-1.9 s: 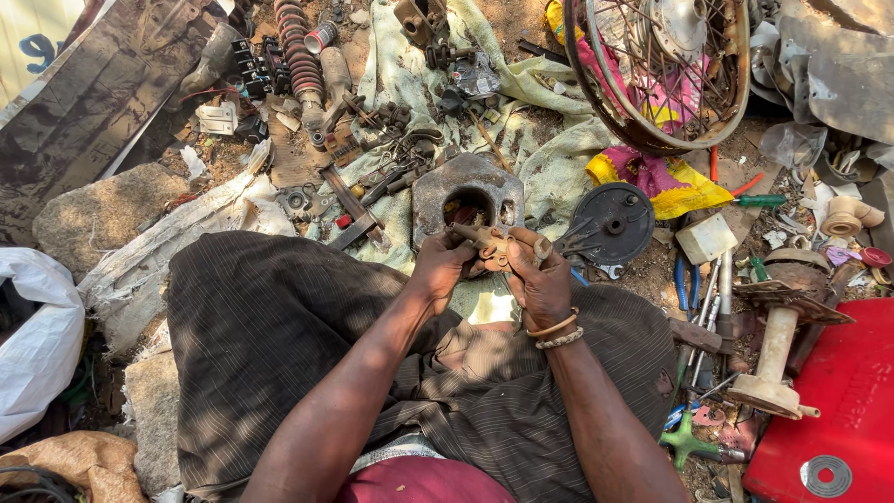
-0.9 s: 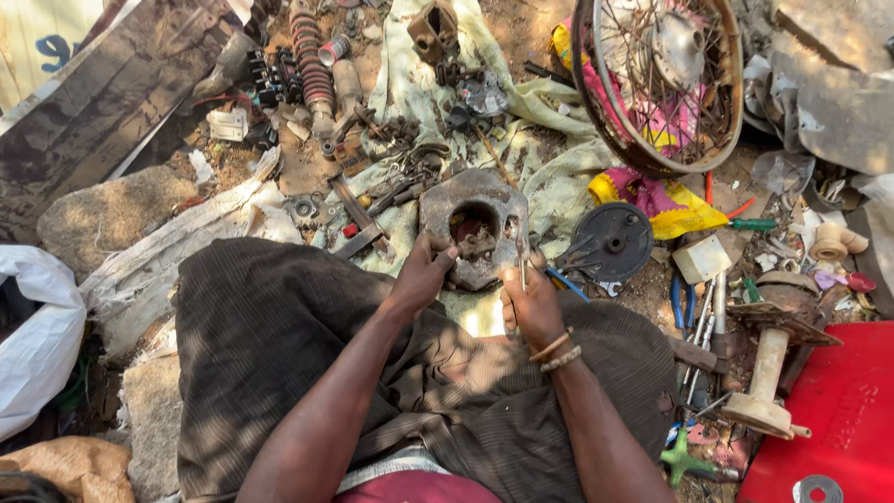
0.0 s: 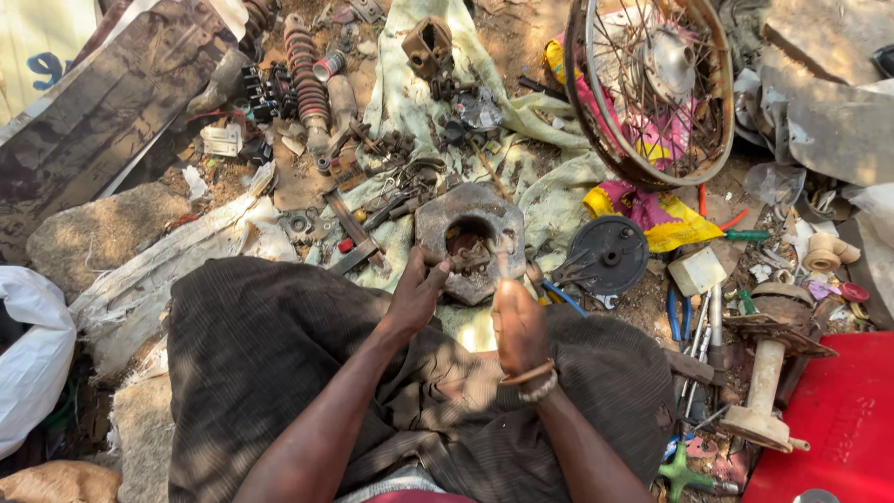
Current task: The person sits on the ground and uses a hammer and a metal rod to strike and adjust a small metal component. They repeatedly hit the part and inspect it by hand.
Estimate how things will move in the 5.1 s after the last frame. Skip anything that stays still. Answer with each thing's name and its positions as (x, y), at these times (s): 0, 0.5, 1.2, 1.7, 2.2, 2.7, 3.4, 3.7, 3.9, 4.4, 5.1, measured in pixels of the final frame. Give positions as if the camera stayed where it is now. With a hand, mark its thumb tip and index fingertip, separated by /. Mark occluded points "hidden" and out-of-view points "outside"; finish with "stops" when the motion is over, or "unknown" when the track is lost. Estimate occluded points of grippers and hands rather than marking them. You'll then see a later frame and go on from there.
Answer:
small rusty metal component with shaft: (464, 260) (461, 250) (490, 266) (495, 266) (457, 260) (402, 210) (411, 240) (430, 239) (430, 243) (472, 245) (473, 252)
small silver spanner: (503, 268) (489, 254) (525, 265) (524, 265) (506, 282) (473, 332) stops
green-handled hammer: (679, 394) (679, 394) (679, 394) (679, 394) (679, 394) (679, 394) (679, 394) (704, 391) (692, 407) (530, 322) (426, 253)
left hand: (450, 249)/(444, 255) (449, 251)/(444, 251) (484, 270)/(473, 255) (485, 287)/(477, 243) (460, 280)/(443, 273) (393, 226)/(390, 223) (405, 251)/(399, 250) (418, 250)/(414, 260) (430, 240)/(422, 245) (463, 253)/(462, 248) (448, 257)/(461, 251)
right hand: (511, 275)/(500, 299) (498, 278)/(492, 302) (514, 255)/(506, 258) (501, 276)/(504, 255) (499, 276)/(495, 267) (491, 348)/(478, 326) (685, 424)/(702, 429) (684, 426)/(695, 431) (702, 414)/(706, 416) (616, 354)/(608, 356) (496, 305)/(511, 297)

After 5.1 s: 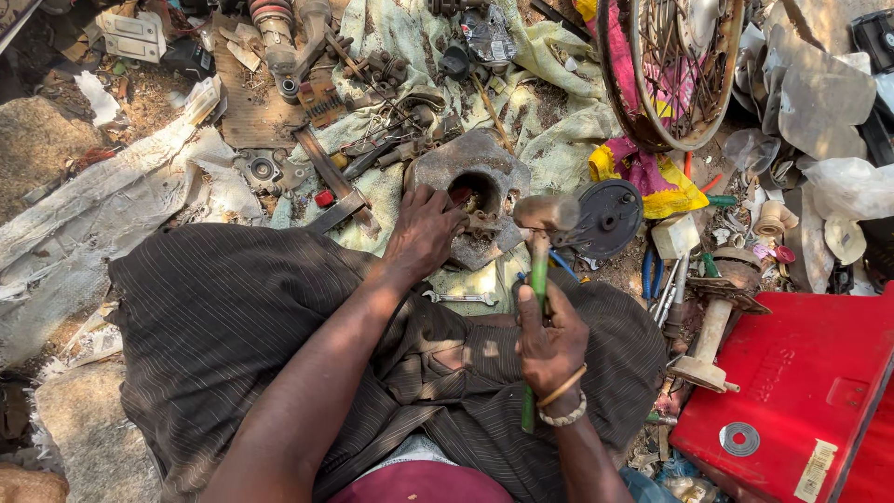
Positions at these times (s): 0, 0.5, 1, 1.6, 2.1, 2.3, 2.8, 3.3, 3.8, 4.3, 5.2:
green-handled hammer: (536, 291) (528, 277) (513, 289) (562, 271) (580, 280) (507, 304) (519, 308) (497, 272) (537, 295) (518, 283) (519, 290)
left hand: (447, 224)/(459, 217) (452, 224)/(465, 221) (456, 227)/(464, 215) (461, 224)/(466, 220) (463, 226)/(468, 219) (462, 224)/(465, 218) (463, 222)/(465, 217) (466, 224)/(461, 219) (462, 219)/(461, 212) (461, 228)/(463, 221) (460, 227)/(461, 221)
right hand: (522, 296)/(527, 282) (515, 276)/(526, 263) (509, 280)/(524, 268) (554, 287)/(560, 269) (565, 300)/(572, 277) (497, 287)/(504, 276) (512, 297)/(518, 291) (487, 269)/(496, 246) (532, 291)/(525, 287) (508, 281)/(520, 266) (508, 294)/(517, 280)

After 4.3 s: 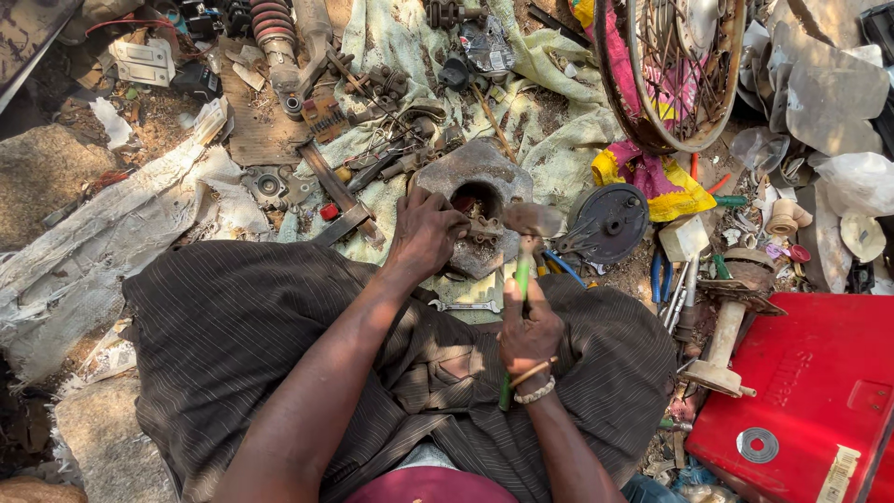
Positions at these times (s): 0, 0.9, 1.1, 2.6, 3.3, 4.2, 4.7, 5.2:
small rusty metal component with shaft: (481, 228) (479, 225) (477, 227) (491, 273) (501, 313) (475, 230) (488, 226) (489, 229)
green-handled hammer: (520, 286) (521, 294) (514, 297) (518, 367) (518, 367) (488, 341) (540, 289) (560, 288)
left hand: (463, 230)/(465, 224) (462, 230)/(463, 223) (464, 230)/(465, 220) (487, 252)/(488, 258) (495, 341)/(491, 285) (475, 229)/(477, 209) (474, 226)/(479, 221) (477, 224)/(478, 219)
right hand: (511, 283)/(523, 268) (511, 296)/(521, 282) (507, 295)/(517, 282) (526, 308)/(547, 279) (530, 319)/(526, 277) (479, 310)/(473, 307) (530, 300)/(538, 274) (548, 291)/(568, 265)

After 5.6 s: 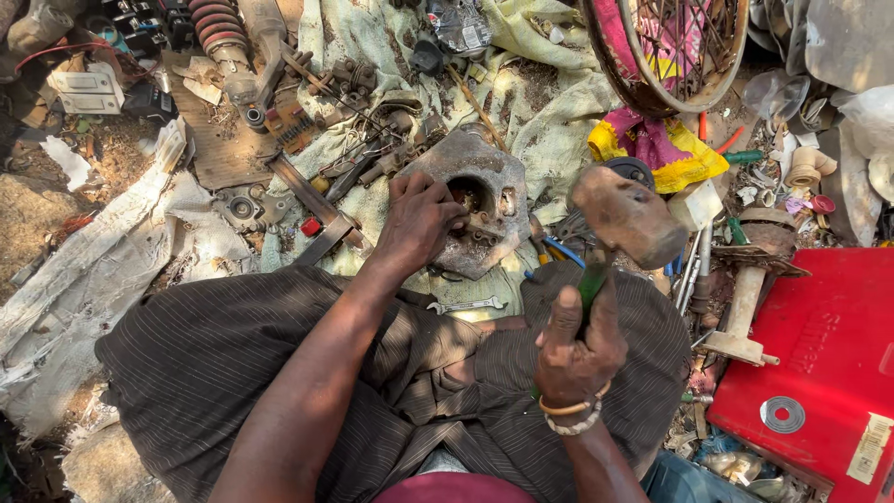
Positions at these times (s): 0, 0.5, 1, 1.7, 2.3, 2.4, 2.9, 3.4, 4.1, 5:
small rusty metal component with shaft: (478, 224) (477, 225) (466, 211) (472, 212) (477, 228) (476, 232) (462, 229) (449, 213) (456, 217) (458, 217)
green-handled hammer: (591, 286) (560, 286) (563, 304) (527, 324) stops
left hand: (463, 221)/(465, 214) (462, 221)/(463, 216) (461, 223)/(461, 213) (458, 234)/(456, 209) (467, 255)/(464, 217) (465, 261)/(465, 222) (455, 257)/(450, 216) (434, 223)/(440, 199) (430, 214)/(450, 196) (434, 227)/(449, 198)
right hand: (566, 298)/(596, 264) (546, 283)/(569, 253) (556, 304)/(559, 270) (531, 296)/(512, 285) stops

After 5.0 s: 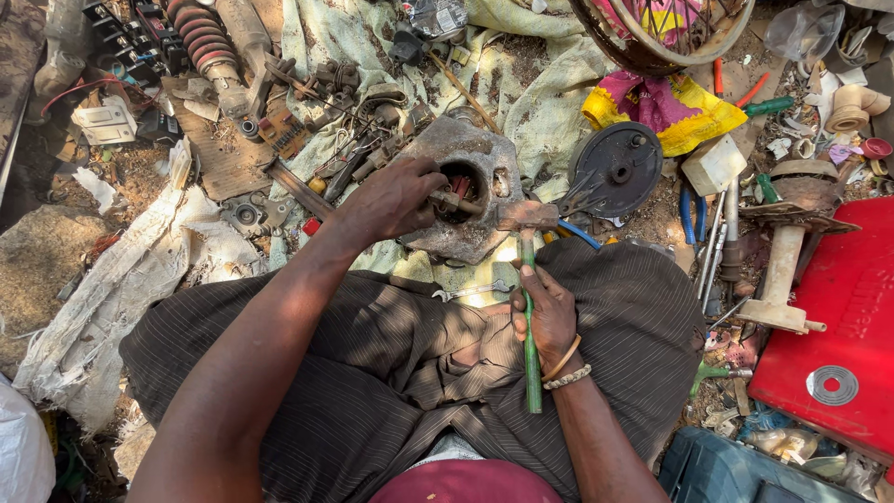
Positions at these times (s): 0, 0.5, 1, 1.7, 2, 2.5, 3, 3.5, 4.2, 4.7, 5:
small rusty metal component with shaft: (451, 201) (452, 209) (459, 211) (466, 212) (461, 208) (467, 207) (465, 206) (511, 263) (456, 230) (425, 200) (407, 196)
green-handled hammer: (529, 298) (529, 297) (526, 289) (503, 256) (503, 266) (513, 256) (529, 331) (530, 348) (530, 348) (517, 319) (515, 322)
left hand: (429, 213)/(441, 183) (436, 218)/(448, 189) (443, 235)/(456, 186) (457, 230)/(464, 196) (451, 230)/(461, 195) (458, 235)/(462, 198) (459, 214)/(462, 193) (488, 296)/(504, 271) (459, 255)/(455, 203) (435, 215)/(427, 173) (417, 200)/(410, 176)
right hand: (527, 269)/(512, 263) (528, 269)/(513, 263) (514, 273)/(521, 252) (491, 268)/(510, 229) (492, 279)/(505, 244) (504, 275)/(521, 234) (516, 309)/(514, 294) (553, 273)/(547, 240) (506, 266)/(518, 234) (491, 282)/(496, 292) (494, 282)/(497, 295)

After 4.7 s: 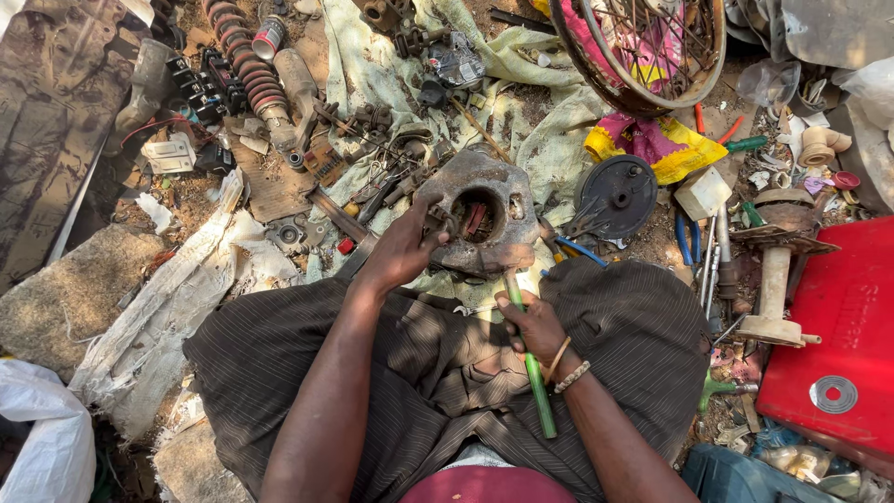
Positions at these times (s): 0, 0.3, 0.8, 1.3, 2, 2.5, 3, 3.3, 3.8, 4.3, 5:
small rusty metal component with shaft: (439, 221) (423, 219) (429, 232) (427, 223) (433, 231) (436, 231) (433, 245) (431, 252) (431, 235) (452, 249) (433, 232)
green-handled hammer: (525, 333) (524, 334) (487, 288) (473, 278) (545, 258) (528, 285) (511, 293) (484, 291) (527, 326) stops
left hand: (449, 234)/(441, 198) (432, 221)/(425, 201) (429, 218)/(415, 235) (430, 213)/(418, 229) (429, 217)/(417, 229) (428, 222)/(431, 209) (431, 247)/(420, 215) (421, 247)/(421, 225) (453, 247)/(421, 219) (449, 262)/(456, 228) (432, 223)/(432, 219)
right hand: (500, 300)/(504, 311) (502, 299)/(506, 313) (477, 293)/(494, 255) (471, 274)/(484, 241) (527, 255)/(543, 220) (524, 283)/(533, 253) (506, 300)/(521, 273) (478, 287)/(490, 261) (520, 296)/(512, 286) (513, 290)/(505, 280) (513, 289)/(514, 273)

